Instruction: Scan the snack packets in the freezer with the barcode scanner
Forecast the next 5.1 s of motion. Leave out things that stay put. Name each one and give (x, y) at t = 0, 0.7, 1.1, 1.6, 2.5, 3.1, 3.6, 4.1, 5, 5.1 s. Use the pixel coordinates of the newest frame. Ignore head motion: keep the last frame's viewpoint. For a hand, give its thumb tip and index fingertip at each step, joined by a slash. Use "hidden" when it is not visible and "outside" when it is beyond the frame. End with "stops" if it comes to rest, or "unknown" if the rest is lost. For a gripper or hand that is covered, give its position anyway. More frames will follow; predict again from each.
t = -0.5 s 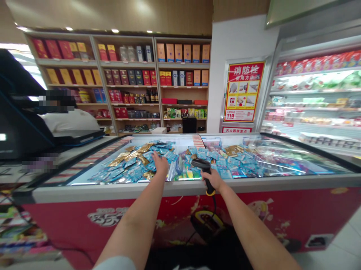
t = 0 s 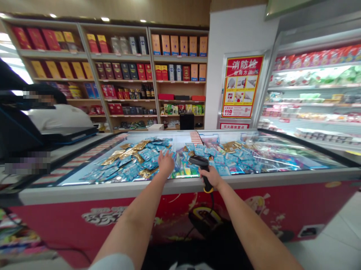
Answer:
black and yellow barcode scanner: (204, 167) (204, 167) (204, 166) (204, 166) (204, 167) (205, 158) (205, 157) (203, 158) (198, 161) (199, 161)
blue snack packet: hidden hidden hidden hidden hidden hidden (189, 148) (174, 142) (178, 156) (178, 155)
left hand: (172, 161)/(173, 154) (165, 158)/(164, 153) (167, 157)/(164, 155) (180, 158)/(180, 157) (152, 164)/(155, 158) (154, 166)/(156, 159) (185, 148)/(184, 144) (176, 149)/(169, 141) (176, 161)/(174, 158) (176, 161)/(174, 158)
right hand: (199, 171)/(199, 172) (199, 171)/(199, 172) (199, 171)/(199, 173) (200, 171)/(200, 172) (199, 171)/(200, 172) (201, 157)/(199, 158) (202, 157)/(199, 159) (200, 158)/(199, 160) (195, 163)/(195, 166) (196, 162)/(195, 165)

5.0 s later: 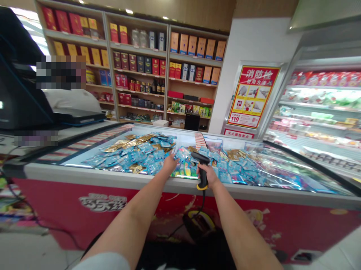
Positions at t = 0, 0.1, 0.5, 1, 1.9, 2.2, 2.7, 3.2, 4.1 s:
blue snack packet: (181, 154) (181, 154) (165, 153) hidden hidden hidden hidden hidden hidden
blue snack packet: hidden hidden hidden hidden hidden hidden (182, 149) (172, 151) (164, 155)
left hand: (178, 159)/(176, 156) (179, 159)/(177, 156) (165, 156)/(160, 149) (176, 159)/(177, 156) unknown

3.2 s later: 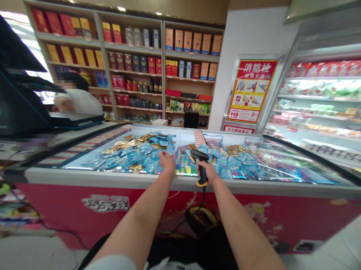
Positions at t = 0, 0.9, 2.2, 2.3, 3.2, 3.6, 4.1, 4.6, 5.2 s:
blue snack packet: (170, 149) (163, 154) hidden hidden hidden hidden hidden hidden hidden
gold snack packet: hidden (194, 157) (188, 157) (188, 157) (182, 152) (160, 147) (155, 157) (159, 155) (159, 155)
left hand: (167, 153)/(165, 150) (193, 161)/(195, 161) (184, 155)/(181, 149) (184, 156)/(179, 150) (178, 153)/(177, 150) (161, 154)/(152, 145) (168, 155)/(170, 148) (193, 160)/(188, 158) (191, 159)/(189, 159)

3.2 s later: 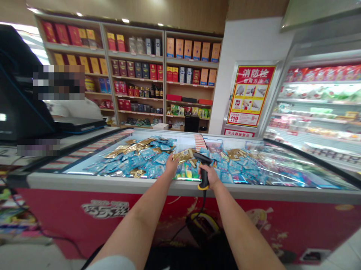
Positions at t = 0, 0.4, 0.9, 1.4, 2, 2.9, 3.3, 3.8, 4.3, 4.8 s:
gold snack packet: (183, 156) (161, 151) (156, 161) (160, 160) stops
gold snack packet: hidden hidden hidden (192, 162) (192, 163) (184, 157) (185, 157) (190, 160) (188, 158) (178, 151)
left hand: (178, 157)/(178, 154) (162, 158)/(154, 149) (169, 159)/(171, 152) (194, 164)/(189, 162) (192, 163)/(189, 163) (183, 159)/(174, 152) (178, 155)/(177, 153) (187, 161)/(186, 155) (182, 159)/(180, 156) (181, 157)/(179, 154)

